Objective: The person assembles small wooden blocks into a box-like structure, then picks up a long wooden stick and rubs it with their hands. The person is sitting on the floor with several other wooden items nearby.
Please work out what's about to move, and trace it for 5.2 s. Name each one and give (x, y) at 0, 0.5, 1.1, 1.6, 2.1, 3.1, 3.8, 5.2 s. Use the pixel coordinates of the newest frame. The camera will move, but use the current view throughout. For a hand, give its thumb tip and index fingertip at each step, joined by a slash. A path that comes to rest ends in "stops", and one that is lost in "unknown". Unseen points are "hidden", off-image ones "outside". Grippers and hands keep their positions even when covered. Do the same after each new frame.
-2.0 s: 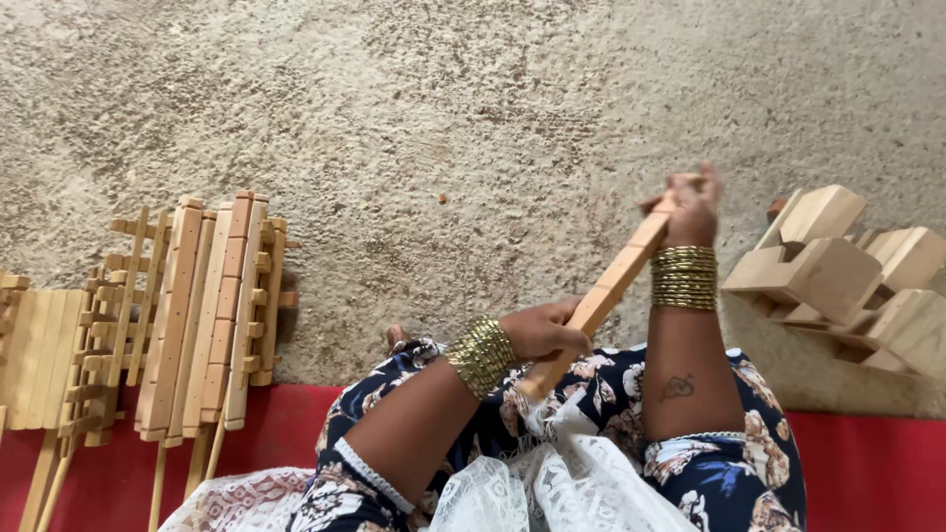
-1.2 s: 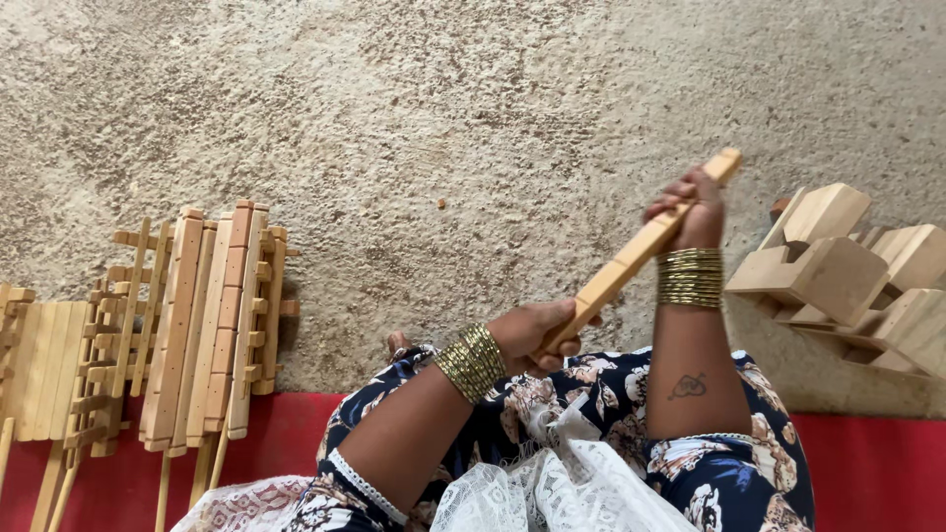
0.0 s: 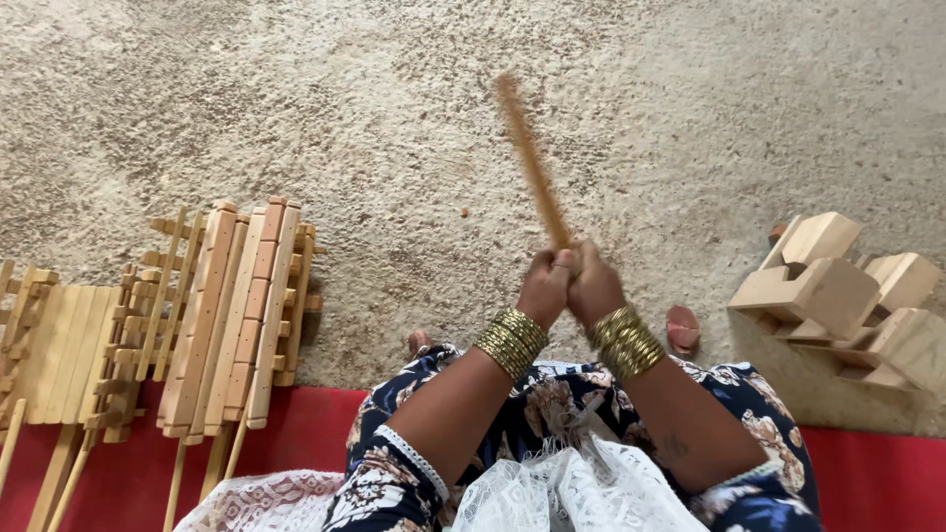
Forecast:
long notched wooden stick: (544, 192) (476, 203) (540, 198) (548, 219) (568, 245) (538, 220) (553, 225) (570, 254)
left hand: (564, 253)/(575, 260) (490, 219)/(506, 226) (538, 236)/(545, 241) (535, 246)/(545, 252) (558, 264)/(569, 264) (525, 250)/(533, 240) (540, 252)/(556, 262) (555, 276)/(564, 273)
right hand: (559, 261)/(571, 262) (534, 306)/(544, 298) (590, 275)/(584, 254) (554, 268)/(552, 255) (572, 252)/(569, 244) (545, 265)/(542, 256) (561, 255)/(553, 241) (577, 240)/(567, 230)

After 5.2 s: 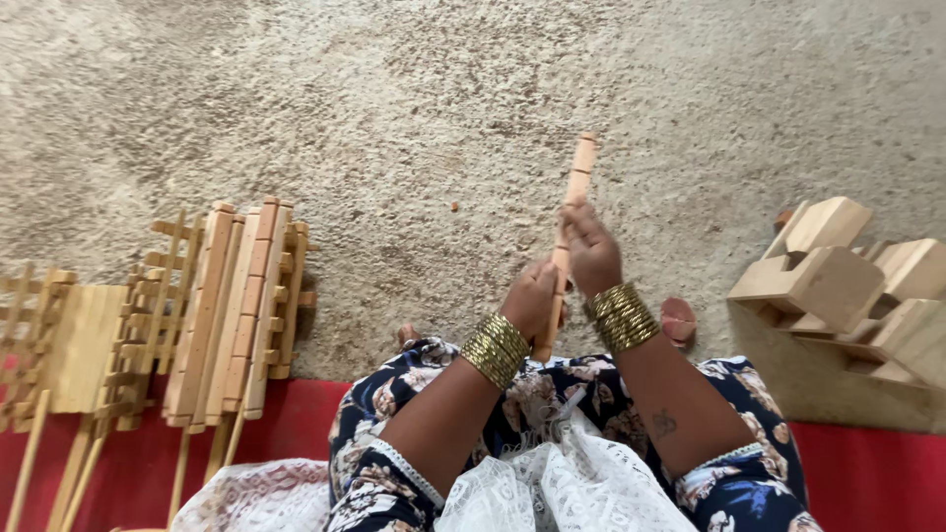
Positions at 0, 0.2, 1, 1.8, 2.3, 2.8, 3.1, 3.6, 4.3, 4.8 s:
long notched wooden stick: (565, 245) (590, 253) (583, 254) (613, 269) (590, 213) (630, 254) (569, 213) (436, 194) (465, 178) (484, 181)
left hand: (548, 269)/(560, 265) (571, 281)/(585, 272) (570, 277)/(582, 275) (592, 286)/(607, 296) (560, 270)/(570, 281) (597, 299)/(614, 317) (549, 247)/(562, 264) (445, 210)/(474, 215) (469, 210)/(495, 217) (490, 207)/(510, 220)
right hand: (572, 231)/(562, 221) (601, 210)/(591, 196) (600, 213)/(602, 200) (655, 199)/(651, 192) (573, 230)/(598, 217) (643, 200)/(637, 196) (552, 249)/(572, 230) (507, 296)/(513, 258) (507, 310)/(512, 280) (492, 309)/(513, 281)

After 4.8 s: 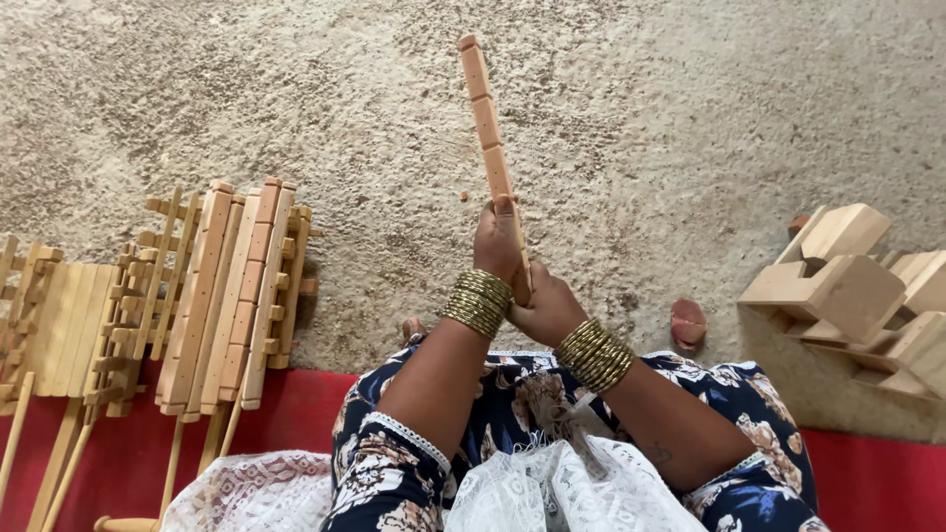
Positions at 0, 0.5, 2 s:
long notched wooden stick: (497, 170) (535, 181) (897, 433)
left hand: (502, 198)/(521, 212) (546, 217)/(535, 202) (829, 476)/(785, 457)
right hand: (500, 303)/(522, 275) (525, 287)/(533, 266) (832, 447)/(846, 429)

